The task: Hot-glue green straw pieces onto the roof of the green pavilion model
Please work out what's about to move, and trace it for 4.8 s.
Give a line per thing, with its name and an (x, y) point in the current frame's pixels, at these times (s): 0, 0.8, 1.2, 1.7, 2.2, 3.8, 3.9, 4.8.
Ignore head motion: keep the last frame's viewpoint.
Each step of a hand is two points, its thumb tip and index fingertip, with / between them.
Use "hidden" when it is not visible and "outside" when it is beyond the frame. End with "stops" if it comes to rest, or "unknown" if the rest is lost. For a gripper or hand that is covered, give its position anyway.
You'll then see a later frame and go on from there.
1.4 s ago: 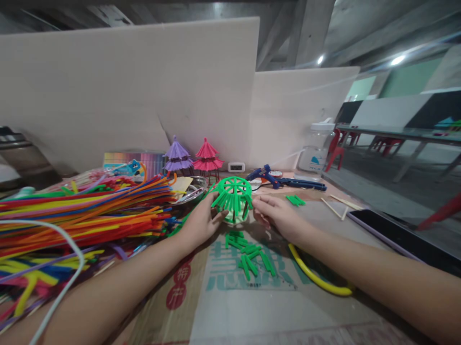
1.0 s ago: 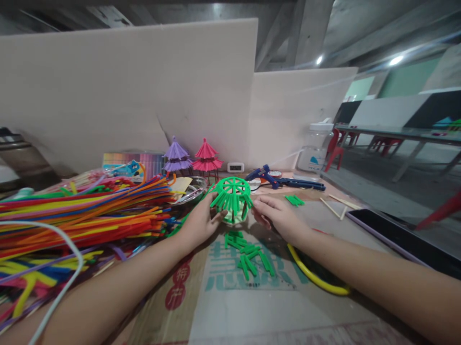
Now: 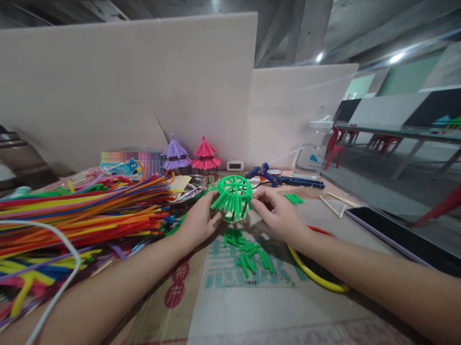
left hand: (225, 211)/(224, 196) (227, 212)/(224, 194) (225, 212)/(224, 195) (227, 211)/(224, 195) (226, 211)/(225, 195) (224, 211)/(229, 192) (224, 212)/(229, 192) (222, 213)/(234, 194)
right hand: (251, 201)/(254, 206) (257, 193)/(256, 193) (253, 201)/(253, 200) (258, 193)/(261, 198) (253, 200)/(253, 197) (251, 196)/(255, 210) (248, 201)/(257, 212) (262, 176)/(266, 181)

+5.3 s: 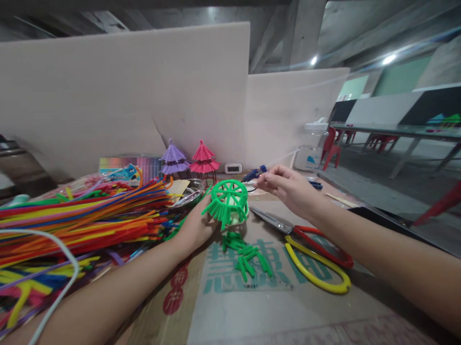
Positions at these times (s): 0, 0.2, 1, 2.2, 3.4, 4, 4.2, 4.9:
right hand: (264, 175)/(273, 179) (266, 172)/(270, 179) (259, 196)/(257, 201) (256, 207)/(267, 213) (247, 211)/(260, 221) (252, 196)/(258, 203) (256, 194)/(255, 200) (256, 193)/(259, 203)

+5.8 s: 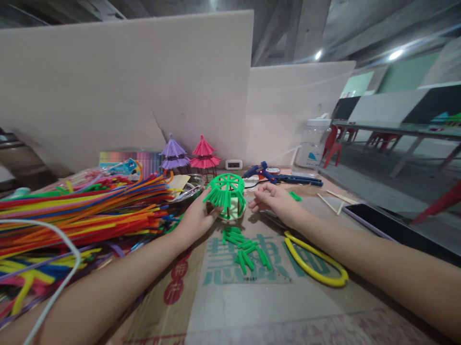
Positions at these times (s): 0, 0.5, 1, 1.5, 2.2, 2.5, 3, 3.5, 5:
blue hot glue gun: (259, 172) (259, 172) (259, 172) (259, 172) (259, 172) (259, 172) (259, 172) (261, 164) (272, 212)
right hand: (253, 192)/(260, 195) (254, 196)/(262, 194) (257, 201)/(262, 195) (255, 197)/(259, 194) (254, 195)/(259, 194) (255, 185)/(264, 191) (270, 177)/(270, 168) (261, 173)/(263, 176) (263, 218)/(268, 210)

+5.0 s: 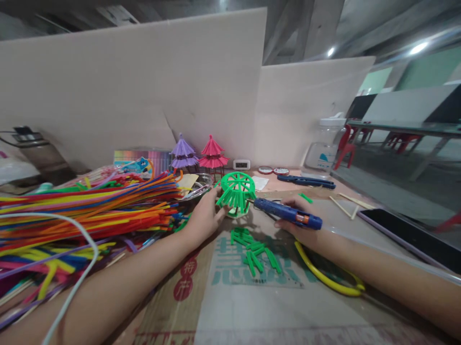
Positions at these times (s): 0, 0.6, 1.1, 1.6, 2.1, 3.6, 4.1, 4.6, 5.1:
blue hot glue gun: (287, 213) (287, 211) (288, 212) (289, 211) (289, 212) (286, 212) (297, 202) (272, 166) (270, 173)
right hand: (273, 219)/(278, 211) (274, 218)/(278, 211) (275, 218)/(278, 211) (275, 217)/(278, 211) (277, 217)/(280, 211) (273, 217)/(276, 211) (281, 209)/(284, 206) (270, 172)/(274, 177) (283, 189)/(284, 188)

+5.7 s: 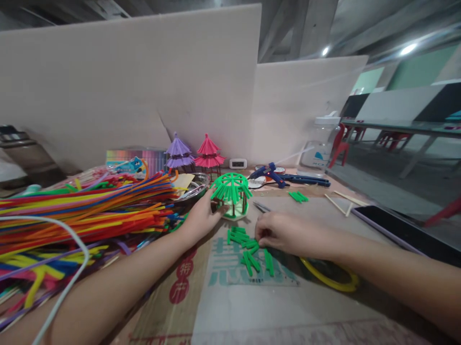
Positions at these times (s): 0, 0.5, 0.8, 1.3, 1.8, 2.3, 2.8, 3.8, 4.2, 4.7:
short green straw piece: (254, 248) (250, 206) (249, 194) (250, 195) (248, 197) (245, 200) stops
left hand: (230, 206)/(226, 190) (231, 209)/(226, 192) (230, 211)/(227, 193) (229, 212)/(228, 199) (229, 212)/(228, 197) (229, 212)/(229, 198) (228, 213)/(229, 196) (230, 213)/(230, 193) (230, 213)/(229, 202) (231, 212)/(230, 197)
right hand: (262, 240)/(260, 246) (253, 213)/(251, 210) (252, 203)/(256, 211) (253, 204)/(262, 213) (252, 208)/(257, 215) (250, 208)/(254, 213) (250, 214)/(254, 223) (249, 211)/(243, 193) (253, 214)/(246, 206) (254, 214)/(243, 203)

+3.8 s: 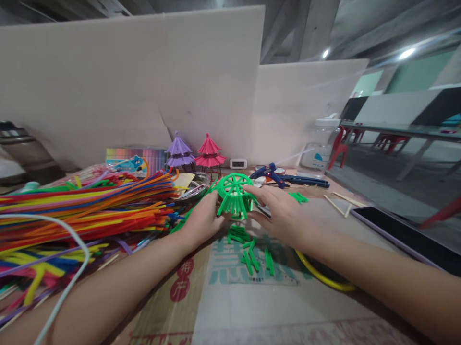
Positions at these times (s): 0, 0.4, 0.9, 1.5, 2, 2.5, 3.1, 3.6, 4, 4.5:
right hand: (250, 210)/(244, 193) (253, 213)/(247, 205) (255, 213)/(244, 202) (251, 212)/(248, 198) (253, 210)/(249, 203) (253, 211)/(250, 207) (254, 211)/(249, 210) (251, 212)/(243, 199) stops

